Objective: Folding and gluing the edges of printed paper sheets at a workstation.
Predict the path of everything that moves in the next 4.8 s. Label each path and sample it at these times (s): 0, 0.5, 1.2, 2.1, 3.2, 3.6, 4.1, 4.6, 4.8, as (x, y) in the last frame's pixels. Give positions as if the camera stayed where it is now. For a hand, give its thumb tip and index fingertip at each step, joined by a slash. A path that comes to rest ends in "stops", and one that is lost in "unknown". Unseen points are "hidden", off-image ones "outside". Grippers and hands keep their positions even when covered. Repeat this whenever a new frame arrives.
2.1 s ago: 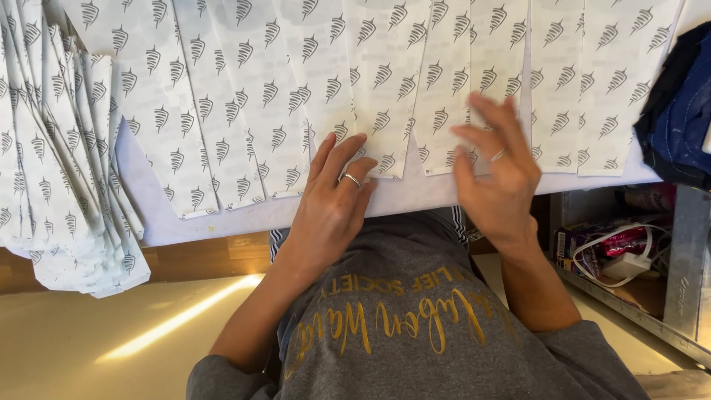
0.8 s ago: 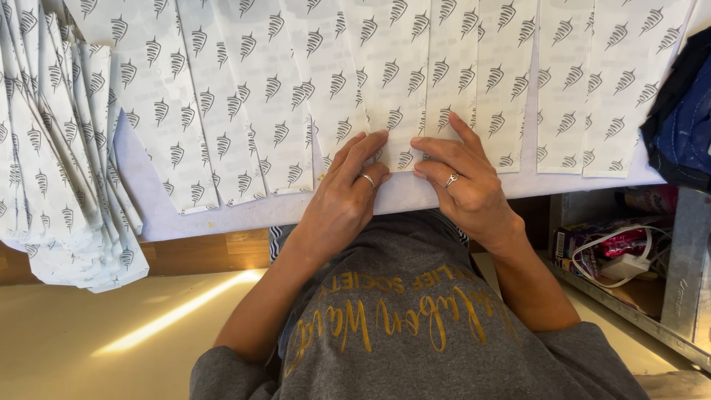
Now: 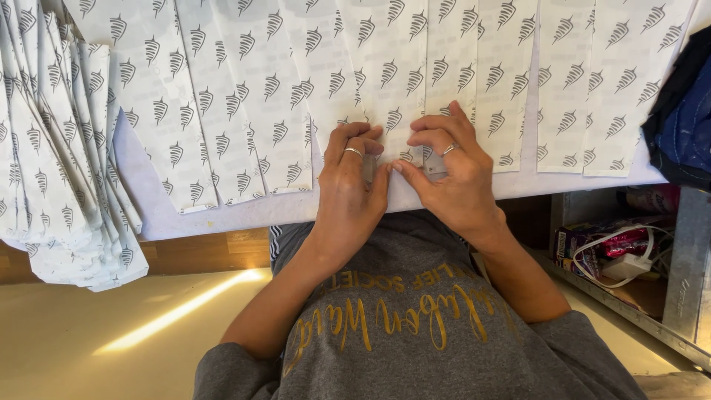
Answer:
white leaf-print paper sleeve: (392, 72) (393, 69) (318, 79) stops
white leaf-print paper sleeve: (329, 76) (329, 76) (329, 76) (322, 84) (325, 88) (325, 87) (321, 87) (246, 97) (242, 99)
left hand: (385, 163)/(380, 156) (402, 159)/(387, 143) (373, 174)/(377, 147) (326, 181)/(325, 179) (317, 175)/(314, 174) (338, 170)/(319, 162) (321, 173)/(317, 166) (260, 196)/(252, 184) (258, 196)/(250, 186)
right hand: (400, 155)/(413, 146) (416, 154)/(416, 146) (416, 153)/(410, 146) (355, 182)/(355, 175) (348, 170)/(354, 161) (361, 166)/(359, 164) (355, 167)/(358, 164) (282, 196)/(278, 181) (283, 189)/(280, 178)

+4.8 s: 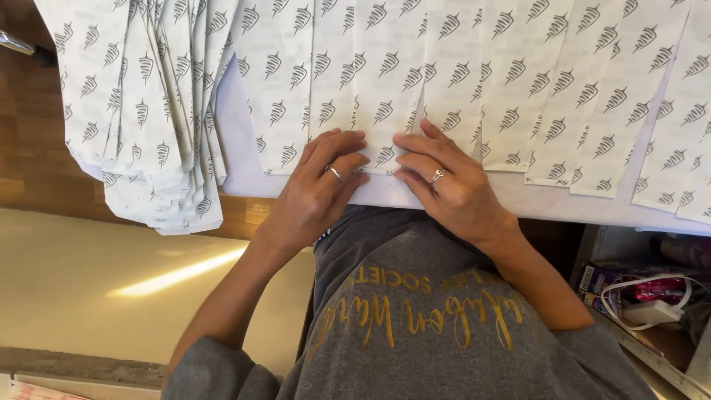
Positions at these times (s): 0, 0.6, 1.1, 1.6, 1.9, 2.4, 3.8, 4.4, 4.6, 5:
left hand: (365, 174)/(366, 162) (371, 174)/(371, 163) (374, 176)/(373, 166) (373, 176)/(372, 170) (373, 175)/(370, 172) (375, 166)/(368, 169) (377, 161)/(365, 156) (383, 159)/(368, 154) (377, 161)/(369, 156) (315, 173)/(309, 150)
right hand: (393, 171)/(397, 159) (393, 173)/(398, 169) (390, 172)/(398, 174) (402, 174)/(405, 166) (403, 175)/(403, 173) (402, 166)/(409, 170) (403, 163)/(402, 156) (401, 162)/(402, 157) (403, 163)/(404, 160) (358, 175)/(352, 161)

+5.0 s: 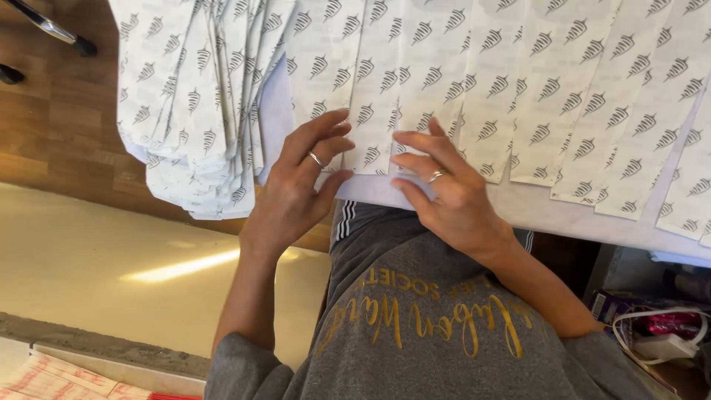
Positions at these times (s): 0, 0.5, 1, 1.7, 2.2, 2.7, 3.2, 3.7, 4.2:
white leaf-print paper sleeve: (378, 72) (377, 75) (377, 76) (377, 80) (376, 77) (375, 76) (382, 57) stops
white leaf-print paper sleeve: (324, 69) (324, 69) (324, 69) (324, 69) (324, 69) (324, 69) (322, 72) (320, 43) (320, 48)
left hand: (357, 169)/(356, 146) (352, 172)/(350, 170) (351, 162)/(346, 166) (344, 158)/(341, 150) (346, 154)/(342, 146) (327, 161)/(320, 144) (292, 163)/(286, 151) (294, 158)/(299, 155) (302, 153)/(297, 154)
right hand: (396, 175)/(393, 161) (378, 172)/(378, 167) (378, 160)/(386, 166) (375, 162)/(376, 149) (379, 159)/(373, 146) (381, 156)/(368, 147) (312, 170)/(310, 157) (337, 152)/(332, 164) (334, 148)/(330, 154)

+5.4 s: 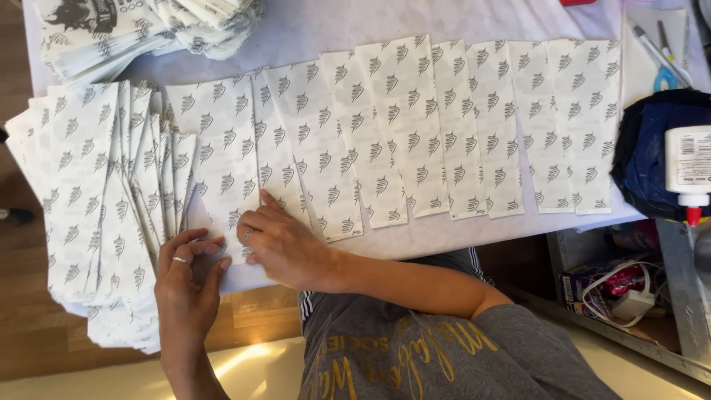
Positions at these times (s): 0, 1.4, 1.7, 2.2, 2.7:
left hand: (223, 259)/(216, 248) (435, 203)/(431, 192) (621, 171)/(637, 148) (621, 150)/(618, 164) (622, 134)/(627, 151)
right hand: (251, 260)/(253, 250) (671, 161)/(690, 142) (643, 181)/(658, 164) (644, 180)/(650, 174) (647, 174)/(657, 186)

